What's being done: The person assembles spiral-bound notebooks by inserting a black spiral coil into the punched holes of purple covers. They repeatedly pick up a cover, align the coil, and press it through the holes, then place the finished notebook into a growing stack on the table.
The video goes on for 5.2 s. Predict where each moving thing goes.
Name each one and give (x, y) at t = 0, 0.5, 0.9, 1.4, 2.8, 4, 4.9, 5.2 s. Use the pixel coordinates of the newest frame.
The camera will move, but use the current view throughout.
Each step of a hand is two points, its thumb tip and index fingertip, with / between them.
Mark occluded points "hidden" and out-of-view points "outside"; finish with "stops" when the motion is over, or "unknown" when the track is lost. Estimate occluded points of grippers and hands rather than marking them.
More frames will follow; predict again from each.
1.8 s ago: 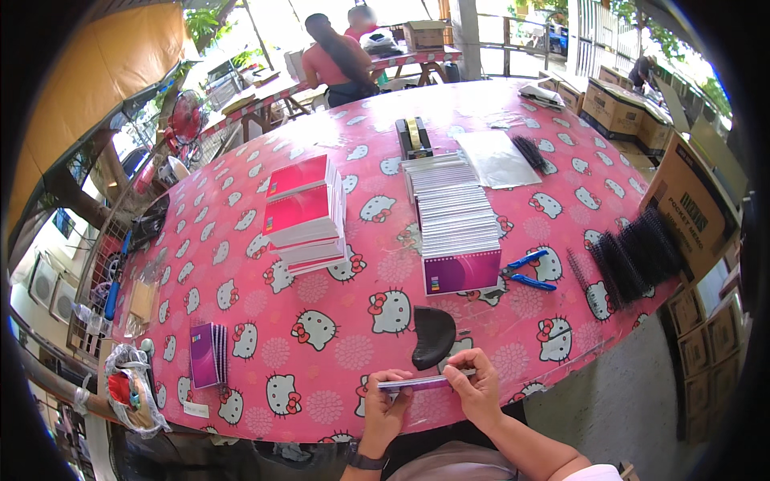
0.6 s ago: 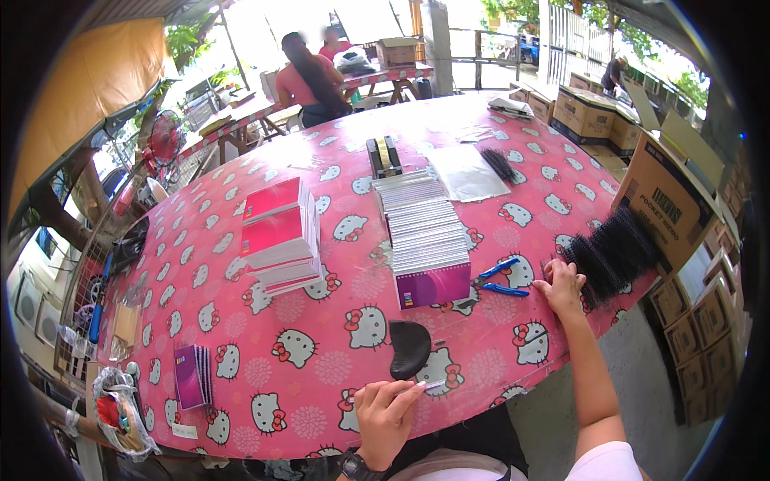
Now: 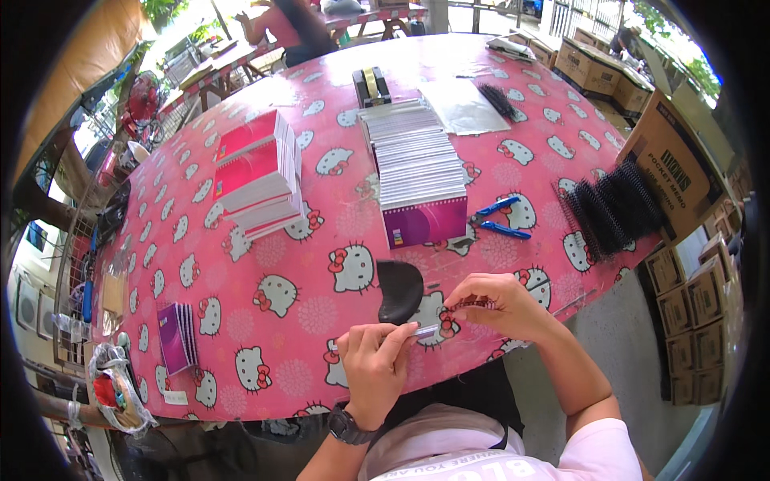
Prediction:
purple notebook: (403, 335) (403, 338) (375, 347) (382, 349) (387, 353) (381, 337) (383, 356) (383, 343)
black curved rubber pad: (399, 290) (399, 290) (399, 290) (399, 296) (415, 323) (409, 296) stops
black spiral coil: (481, 302) (474, 326) (468, 340) (468, 348) (422, 357) (394, 334) (386, 340) (383, 327)
left hand: (411, 340)/(412, 328) (412, 342)/(409, 327) (435, 353)/(427, 335) (438, 356)/(430, 345) (356, 348)/(345, 325) (365, 342)/(359, 327) (370, 340)/(362, 325) (334, 332)/(333, 322)
right hand: (461, 312)/(451, 301) (453, 334)/(439, 320) (446, 332)/(425, 302) (410, 320)/(387, 277) (423, 352)/(404, 325) (393, 350)/(377, 326) (371, 357)/(377, 339) (545, 217)/(578, 222)

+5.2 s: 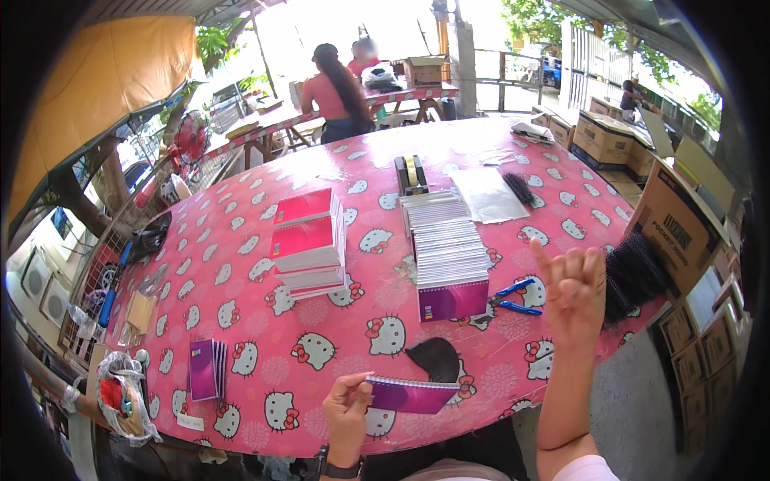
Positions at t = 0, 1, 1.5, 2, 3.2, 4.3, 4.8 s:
purple notebook: (411, 396) (276, 406) (182, 402) (179, 355) (199, 362) stops
purple notebook: (454, 301) (454, 301) (454, 301) (454, 301) (454, 301) (358, 386) (418, 374)
black curved rubber pad: (436, 358) (436, 358) (436, 358) (436, 358) (436, 358) (440, 356) (507, 317)
black spiral coil: (413, 382) (275, 394) (184, 397) hidden (211, 363) stops
left hand: (370, 383)/(369, 375) (220, 393)/(227, 390) (150, 359)/(155, 365) (145, 352)/(144, 356) (221, 379)/(180, 338) (344, 390)/(328, 381) (400, 386)/(393, 376)
right hand: (547, 293)/(574, 295) (488, 334)/(490, 332) (478, 348)/(481, 348) (475, 349)/(478, 347) (469, 350)/(469, 345) (452, 378)/(449, 354) (481, 358)/(497, 333)

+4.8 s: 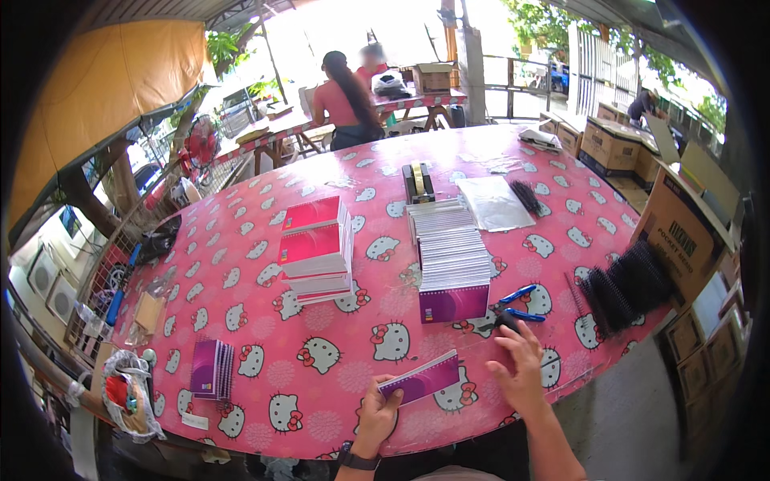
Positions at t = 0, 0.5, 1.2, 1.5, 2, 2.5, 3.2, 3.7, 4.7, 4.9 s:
purple notebook: (420, 380) (414, 388) (418, 389) (421, 390) (422, 392) (422, 393) (406, 382) stops
black curved rubber pad: (508, 325) (490, 340) (490, 340) (490, 340) (490, 340) (490, 340) (490, 340) (490, 340) (520, 320) (506, 347)
black spiral coil: hidden hidden hidden hidden (564, 291) (583, 303) (483, 362) (484, 367) (477, 404) (472, 394)
left hand: (401, 391)/(395, 382) (405, 394)/(392, 378) (422, 397)/(436, 378) (427, 398)/(439, 380) (428, 397)/(439, 385) (433, 398)/(441, 383) (427, 379)/(423, 368) (426, 383)/(423, 374) (445, 395)/(439, 386) (444, 396)/(437, 388)
right hand: (482, 365)/(498, 340) (439, 374)/(443, 375) (473, 356)/(470, 352) (568, 279)/(574, 263) (537, 293)/(547, 274) (582, 304)/(585, 297) (472, 368)/(464, 356) (467, 372)/(458, 365) (515, 352)/(522, 321) (490, 378)/(498, 330)

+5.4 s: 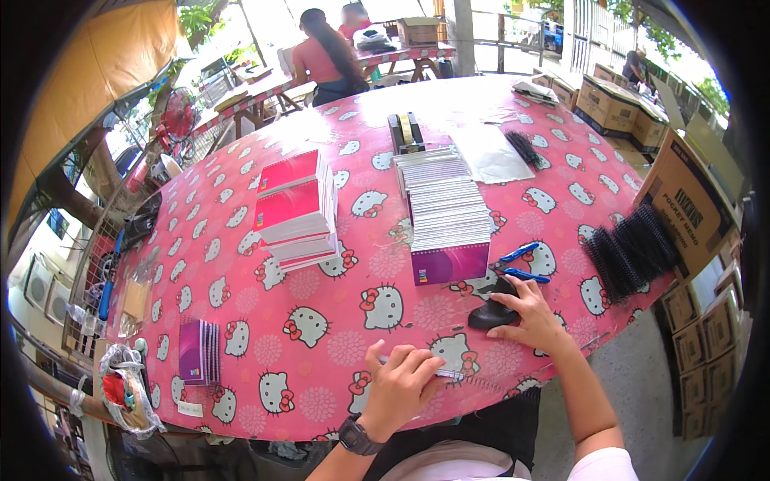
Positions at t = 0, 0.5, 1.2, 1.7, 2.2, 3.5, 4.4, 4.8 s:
purple notebook: (415, 368) (408, 371) (405, 370) (412, 373) (415, 375) (416, 370) (391, 376) (186, 354)
black curved rubber pad: (494, 308) (464, 358) (448, 368) (458, 365) (438, 352) (431, 314) (413, 354) (416, 337)
black spiral coil: (481, 381) (463, 384) (438, 375) (464, 379) (454, 382) (417, 362) (378, 371) (199, 353)
left hand: (441, 378)/(436, 365) (434, 382)/(427, 347) (404, 372)/(371, 333) (404, 376)/(390, 365) (405, 375)/(392, 368) (391, 362)/(389, 351) (340, 358)/(342, 353) (163, 310)/(161, 314)
right hand: (488, 339)/(494, 297) (474, 369)/(461, 349) (463, 369)/(441, 356) (482, 373)/(455, 360) (458, 370)/(438, 356) (399, 368)/(402, 348) (404, 370)/(402, 324) (430, 327)/(418, 303)

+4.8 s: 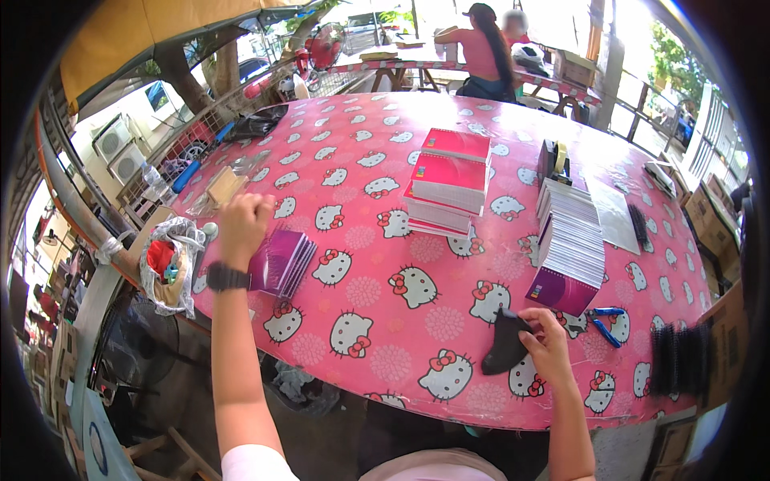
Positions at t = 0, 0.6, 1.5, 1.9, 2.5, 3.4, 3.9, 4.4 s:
purple notebook: (562, 291) (558, 288) (509, 360) (517, 357) (488, 353) (491, 355) (491, 355) (477, 361)
black curved rubber pad: (507, 342) (457, 307) stops
black spiral coil: hidden hidden hidden (653, 346) (652, 347) (551, 359) (545, 371) (536, 391)
left hand: (273, 206)/(265, 209) (362, 256)/(353, 208) (504, 374)/(525, 355) (507, 369)/(532, 357) (484, 365)/(511, 350) (493, 360)/(505, 351) (498, 368)/(508, 353) (510, 391)/(512, 373)
right hand: (519, 338)/(521, 313) (568, 279)/(573, 267) (535, 354)/(541, 343) (647, 355)/(655, 350) (657, 346)/(661, 338) (534, 363)/(537, 350) (535, 371)/(534, 344) (489, 330)/(466, 304)

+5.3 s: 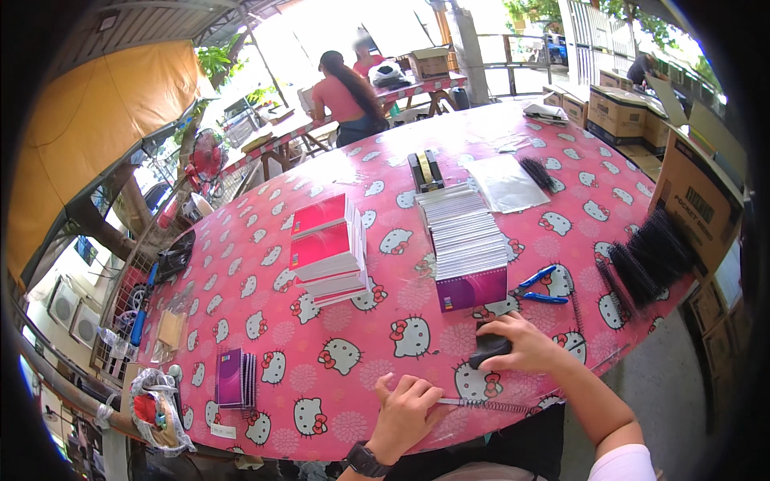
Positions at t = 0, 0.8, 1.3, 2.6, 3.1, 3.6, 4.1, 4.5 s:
black curved rubber pad: (490, 345) (474, 373) (495, 339) (474, 337) (464, 377) (454, 376) (437, 374) (426, 371)
black spiral coil: (491, 405) (482, 393) (487, 393) (493, 405) (475, 405) (466, 407) (451, 398) (439, 385)
left hand: (447, 407)/(441, 396) (446, 401)/(439, 386) (456, 402)/(455, 387) (452, 409)/(446, 395) (438, 410)/(429, 398) (437, 409)/(417, 368) (398, 395)/(387, 374) (394, 389)/(390, 371)
right hand: (484, 372)/(479, 341) (467, 390)/(463, 359) (490, 393)/(485, 386) (471, 364)/(482, 332) (471, 393)/(462, 382) (455, 392)/(446, 382) (440, 381)/(427, 375) (433, 375)/(418, 372)

